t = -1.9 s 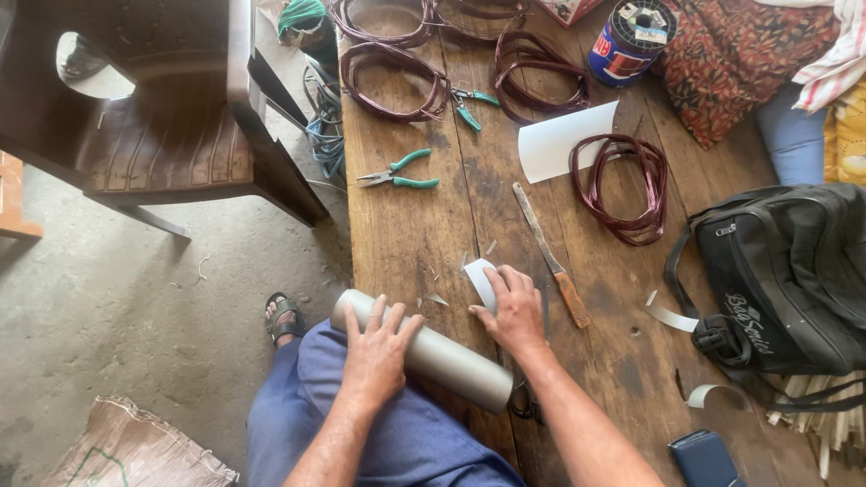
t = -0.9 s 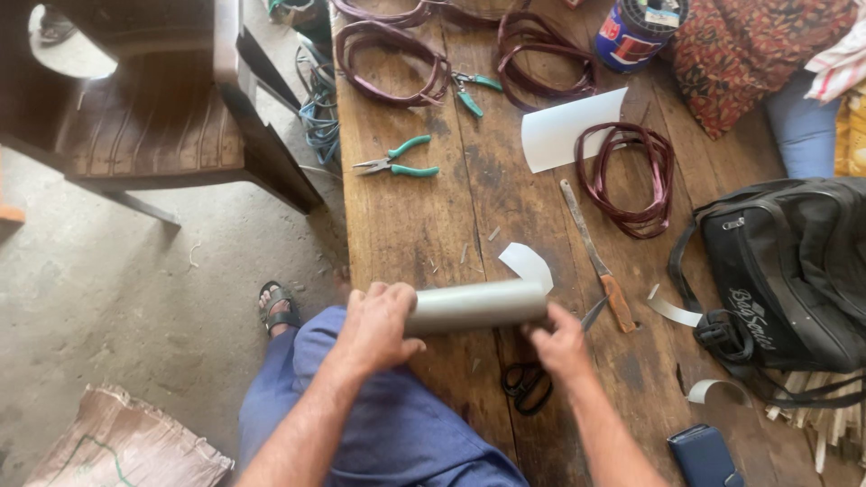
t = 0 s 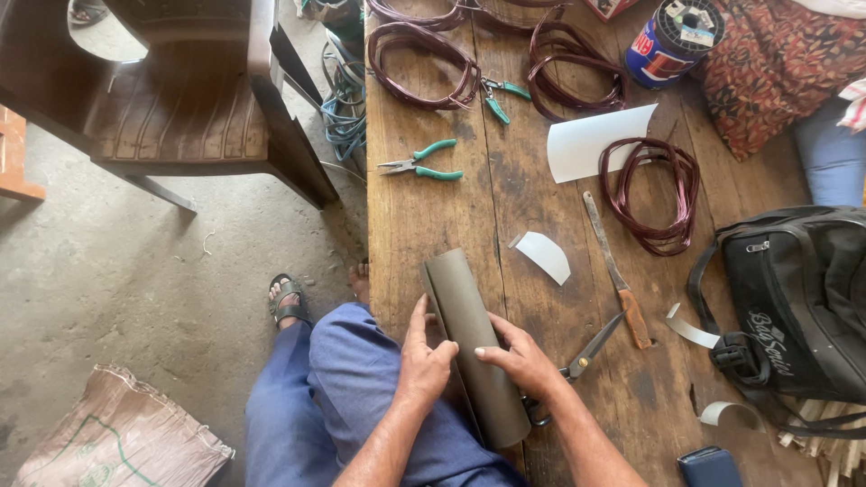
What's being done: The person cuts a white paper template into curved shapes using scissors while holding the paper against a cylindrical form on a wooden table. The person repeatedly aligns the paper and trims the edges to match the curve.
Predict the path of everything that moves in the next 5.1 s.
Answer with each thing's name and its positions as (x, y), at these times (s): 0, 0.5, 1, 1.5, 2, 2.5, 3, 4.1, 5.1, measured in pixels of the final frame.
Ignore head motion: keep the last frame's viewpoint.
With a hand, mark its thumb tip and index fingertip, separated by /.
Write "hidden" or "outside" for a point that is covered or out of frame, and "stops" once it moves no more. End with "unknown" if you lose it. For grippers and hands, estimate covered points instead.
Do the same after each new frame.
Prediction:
grey paper roll: (475, 348) (512, 364) (448, 306) (426, 298) (453, 306) (480, 325) (466, 324) (467, 266) (456, 266)
black-handled scissors: (575, 369) (575, 369) (575, 369) (604, 360) (641, 379) stops
brown plastic chair: (176, 95) (176, 95) (176, 95) (176, 95) (176, 95) (176, 95) (176, 95) (176, 95) (223, 163)
left hand: (451, 343)/(424, 292) (443, 372)/(460, 325) (471, 354)/(411, 298) (456, 350)/(424, 292) (483, 363)/(460, 296) (480, 347)/(461, 317) (481, 348)/(466, 315) (247, 34)/(288, 31) (249, 92)/(252, 96)
right hand: (477, 355)/(484, 309) (517, 391)/(484, 330) (469, 318)/(492, 299) (552, 394)/(557, 367) (480, 310)/(482, 298) (559, 306)/(550, 281) (516, 304)/(525, 265) (486, 265)/(517, 235) (479, 286)/(524, 257)

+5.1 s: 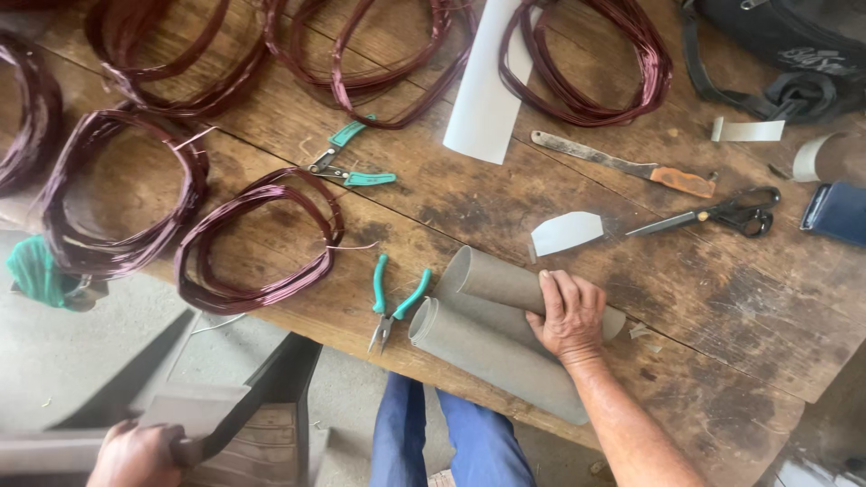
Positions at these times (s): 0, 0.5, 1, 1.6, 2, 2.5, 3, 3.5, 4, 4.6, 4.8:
grey paper roll: (507, 338) (509, 332) (515, 342) (514, 334) (504, 340) (498, 368) (469, 357) (478, 354) (466, 348) (446, 315) (471, 321)
small white paper template: (567, 233) (567, 233) (567, 233) (567, 233) (567, 233) (567, 233) (567, 233) (567, 233) (567, 233) (598, 258) (572, 289)
right hand: (531, 316)/(543, 272) (532, 316)/(550, 271) (537, 325)/(563, 289) (542, 318)/(579, 292) (526, 356)/(563, 318) (526, 373)/(559, 344) (573, 393)/(615, 368) (531, 373)/(570, 352) (593, 324)/(599, 306) (591, 266)/(598, 259) (581, 293)/(584, 280)

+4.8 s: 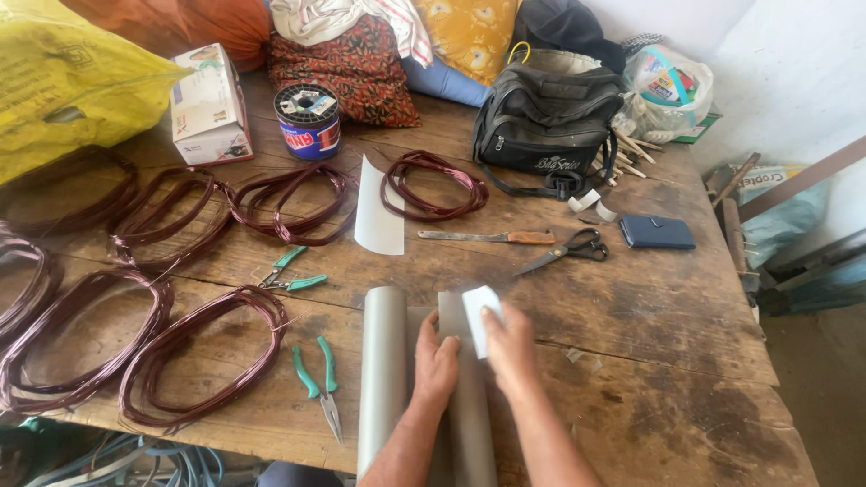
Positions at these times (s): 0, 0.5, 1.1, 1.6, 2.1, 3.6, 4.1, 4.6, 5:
grey paper roll: (413, 390) (393, 385) (393, 380) (392, 375) (393, 374) (390, 372) (409, 382) (379, 377) (369, 373)
small white paper template: (482, 318) (450, 319) (465, 324) (461, 317) (456, 313) (454, 310) (474, 306) (435, 298) (425, 293)
left hand: (451, 339)/(439, 311) (437, 320)/(435, 294) (448, 330)/(443, 300) (454, 316)/(449, 300) (455, 318)/(447, 304) (451, 312)/(445, 306) (456, 305)/(452, 299) (416, 301)/(405, 297) (407, 298)/(396, 291)
right hand: (483, 308)/(485, 304) (456, 320)/(463, 315) (466, 318)/(470, 306) (467, 312)/(463, 299) (469, 309)/(468, 301) (467, 307)/(473, 294) (449, 365)/(482, 333) (432, 354)/(453, 326) (413, 368)/(451, 319)

